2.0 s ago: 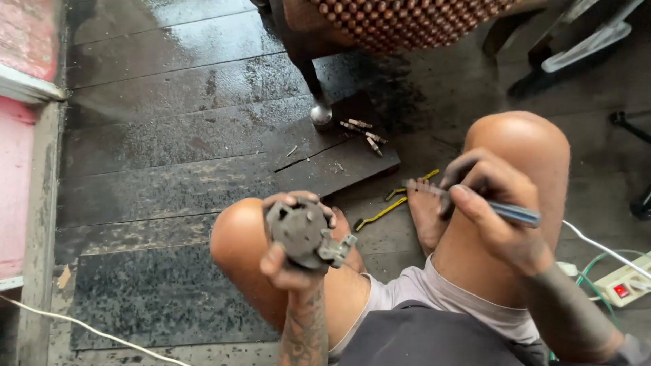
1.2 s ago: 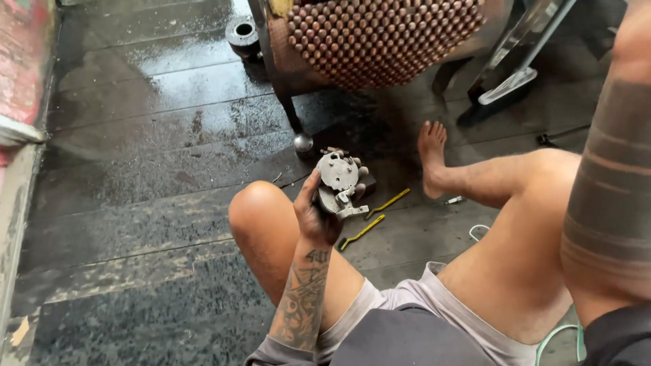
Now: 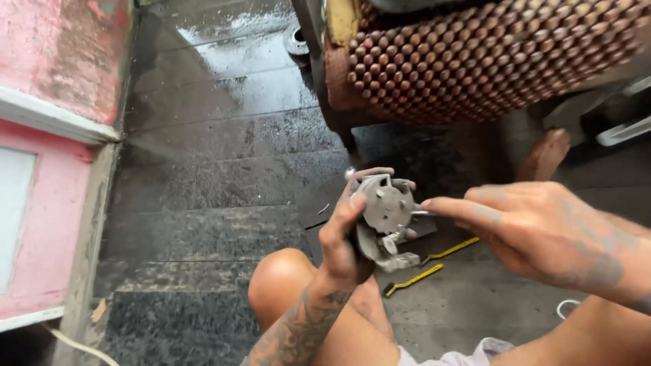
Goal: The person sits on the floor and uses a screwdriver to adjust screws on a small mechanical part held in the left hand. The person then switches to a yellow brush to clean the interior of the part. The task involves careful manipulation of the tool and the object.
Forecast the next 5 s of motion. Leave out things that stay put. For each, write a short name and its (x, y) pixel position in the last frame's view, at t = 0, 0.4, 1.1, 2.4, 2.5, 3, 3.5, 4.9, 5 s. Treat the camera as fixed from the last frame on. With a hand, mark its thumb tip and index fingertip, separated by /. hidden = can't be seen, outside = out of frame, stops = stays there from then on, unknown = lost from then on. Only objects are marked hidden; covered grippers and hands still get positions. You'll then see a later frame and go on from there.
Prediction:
round gray metal mechanical part: (387, 219) (380, 222) (387, 214) (376, 215) (376, 216) (374, 214) (364, 221) (389, 240) (388, 238)
flat screwdriver with dark blue handle: (473, 217) (479, 217) (491, 219) (463, 240) (460, 239) (478, 220) (451, 226) (497, 170) (495, 178)
left hand: (358, 199)/(385, 171) (356, 207)/(381, 174) (377, 208)/(385, 172) (382, 231)/(368, 174) (383, 233)/(371, 176) (378, 216)/(370, 176) (358, 232)/(350, 178) (383, 253)/(389, 197) (394, 259)/(391, 199)
right hand: (495, 234)/(435, 205) (466, 240)/(414, 208) (452, 227)/(415, 204) (431, 248)/(404, 230) (451, 254)/(405, 228) (437, 224)/(407, 208) (447, 208)/(411, 208) (468, 194)/(451, 185) (470, 202)/(454, 194)

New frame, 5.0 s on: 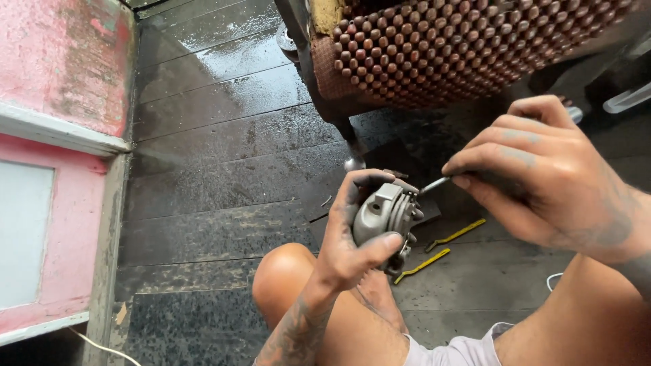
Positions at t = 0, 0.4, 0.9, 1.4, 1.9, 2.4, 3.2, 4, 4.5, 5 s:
round gray metal mechanical part: (387, 221) (390, 220) (396, 224) (396, 229) (402, 228) (404, 229) (379, 218) (361, 202) (357, 203) (329, 200)
flat screwdriver with dark blue handle: (500, 153) (493, 173) (510, 170) (504, 164) (488, 177) (482, 181) (532, 110) (476, 185) (445, 230) (438, 233)
left hand: (392, 241)/(389, 179) (413, 250)/(398, 183) (418, 252)/(410, 190) (418, 257)/(412, 196) (423, 254)/(409, 204) (423, 252)/(411, 204) (371, 219)/(378, 181) (337, 207)/(368, 162) (335, 211)/(353, 158) (323, 225)/(299, 163)
right hand: (474, 180)/(455, 172) (462, 193)/(450, 201) (481, 215)/(448, 209) (466, 192)/(449, 200) (456, 207)/(435, 204) (454, 216)/(423, 205) (487, 125)/(482, 119) (478, 194)/(462, 187) (434, 243)/(424, 224) (413, 240)/(401, 228)

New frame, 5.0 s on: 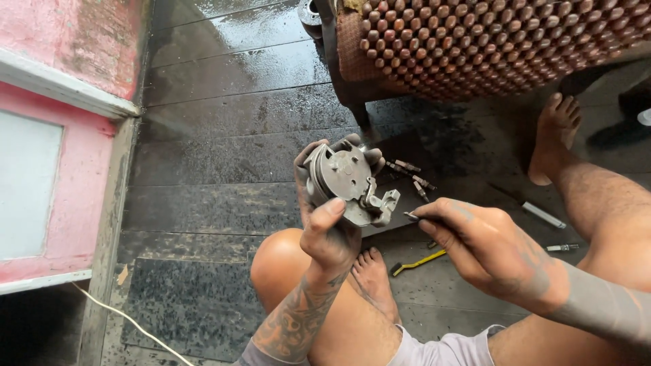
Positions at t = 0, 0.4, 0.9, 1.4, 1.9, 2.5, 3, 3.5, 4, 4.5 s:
round gray metal mechanical part: (348, 184) (349, 194) (341, 198) (359, 212) (352, 205) (362, 205) (366, 211) (367, 213) (371, 214) (374, 216)
flat screwdriver with dark blue handle: (458, 230) (447, 206) (459, 203) (450, 225) (466, 230) (486, 224) (462, 237) (458, 227) (465, 251) (466, 254)
left hand: (340, 209)/(321, 142) (342, 225)/(323, 153) (337, 231)/(317, 158) (373, 250)/(343, 182) (347, 234)/(332, 160) (366, 236)/(347, 164) (377, 243)/(351, 170) (369, 246)/(346, 170) (363, 242)/(355, 168) (364, 243)/(361, 170)
right hand: (430, 234)/(419, 220) (429, 210)/(418, 197) (437, 205)/(426, 193) (428, 231)/(424, 220) (445, 234)/(428, 219) (449, 250)/(424, 222) (447, 248)/(421, 228) (429, 235)/(414, 230) (441, 256)/(422, 232) (445, 260)/(426, 239)

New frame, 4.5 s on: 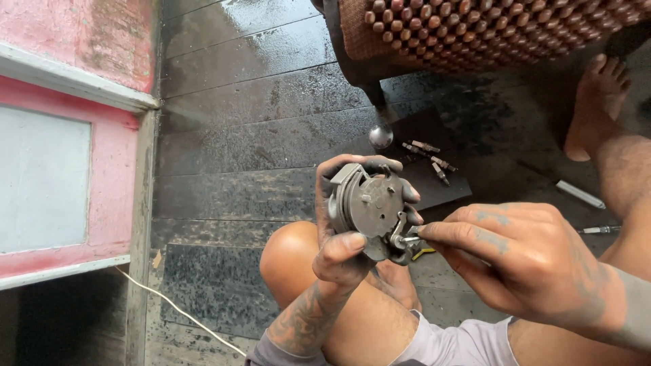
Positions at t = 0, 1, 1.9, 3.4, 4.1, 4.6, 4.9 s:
round gray metal mechanical part: (370, 210) (378, 247) (393, 246) (324, 202) (370, 221) (395, 213) (398, 214)
flat screwdriver with dark blue handle: (473, 249) (484, 291) (470, 262) (572, 209) (617, 243) (508, 282) (505, 286)
left hand: (359, 239)/(357, 160) (398, 280)/(381, 213) (407, 278)/(401, 215) (321, 230)/(307, 158) (367, 250)/(364, 168) (372, 218)/(404, 162) (378, 231)/(404, 163)
right hand: (451, 254)/(429, 233) (439, 262)/(425, 281) (448, 267)/(419, 261) (565, 229)/(531, 190) (627, 236)/(603, 194) (508, 294)/(496, 271) (499, 298)/(491, 271)

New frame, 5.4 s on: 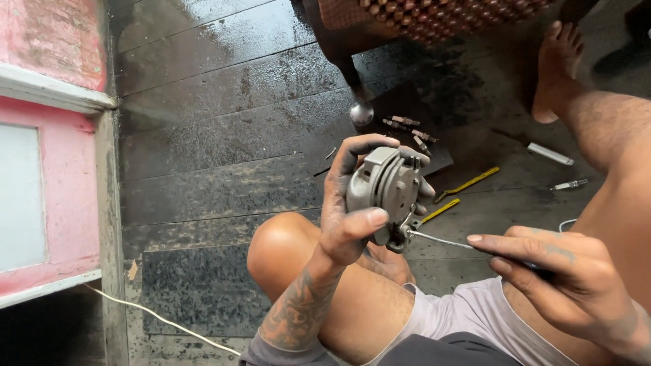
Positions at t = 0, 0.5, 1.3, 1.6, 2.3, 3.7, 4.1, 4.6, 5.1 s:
round gray metal mechanical part: (387, 193) (394, 206) (413, 229) (416, 222) (390, 197) (403, 191) (406, 191) (420, 204) (425, 209)
flat screwdriver with dark blue handle: (491, 252) (494, 275) (495, 281) (496, 270) (485, 240) (503, 244) (506, 253) (502, 277) (497, 284)
left hand: (382, 219)/(388, 142) (404, 250)/(408, 164) (417, 271)/(437, 193) (439, 257)/(437, 187) (411, 222)/(396, 158) (399, 182)/(406, 141) (399, 186)/(408, 140) (433, 229)/(431, 166) (440, 242)/(437, 173)
right hand: (497, 270)/(473, 244) (513, 285)/(472, 267) (495, 289)/(444, 262) (494, 278)/(444, 249) (504, 255)/(442, 223) (502, 227)/(448, 217) (515, 282)/(471, 228) (520, 283)/(457, 256) (495, 285)/(447, 261)

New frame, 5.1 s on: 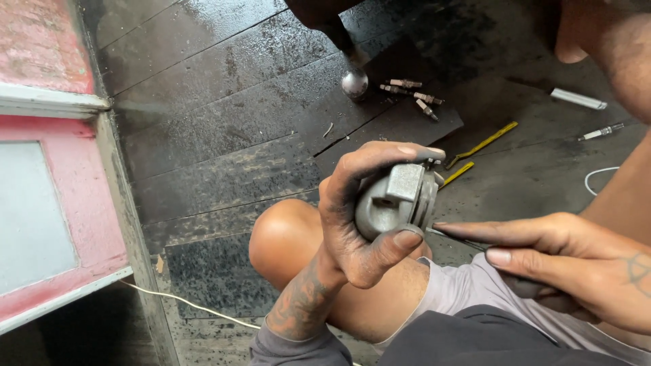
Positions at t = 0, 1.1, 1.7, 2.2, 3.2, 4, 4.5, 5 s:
round gray metal mechanical part: (397, 200) (391, 172) (399, 181) (401, 180) (415, 205) (388, 174) (397, 188) (390, 181)
flat screwdriver with dark blue handle: (500, 258) (507, 218) (514, 233) (501, 224) (504, 258) (502, 214) (515, 200) (494, 203)
left hand: (416, 236)/(407, 157) (387, 176)/(384, 117) (394, 186)/(394, 125) (422, 199)/(402, 136) (427, 235)/(426, 162) (367, 160)/(379, 119) (360, 161)/(396, 124) (348, 151)/(387, 120)
right hand: (497, 259)/(445, 236) (518, 202)/(443, 185) (525, 242)/(445, 212) (525, 237)/(451, 211) (488, 249)/(468, 262) (520, 193)/(460, 173) (532, 217)/(487, 179) (489, 230)/(460, 190)

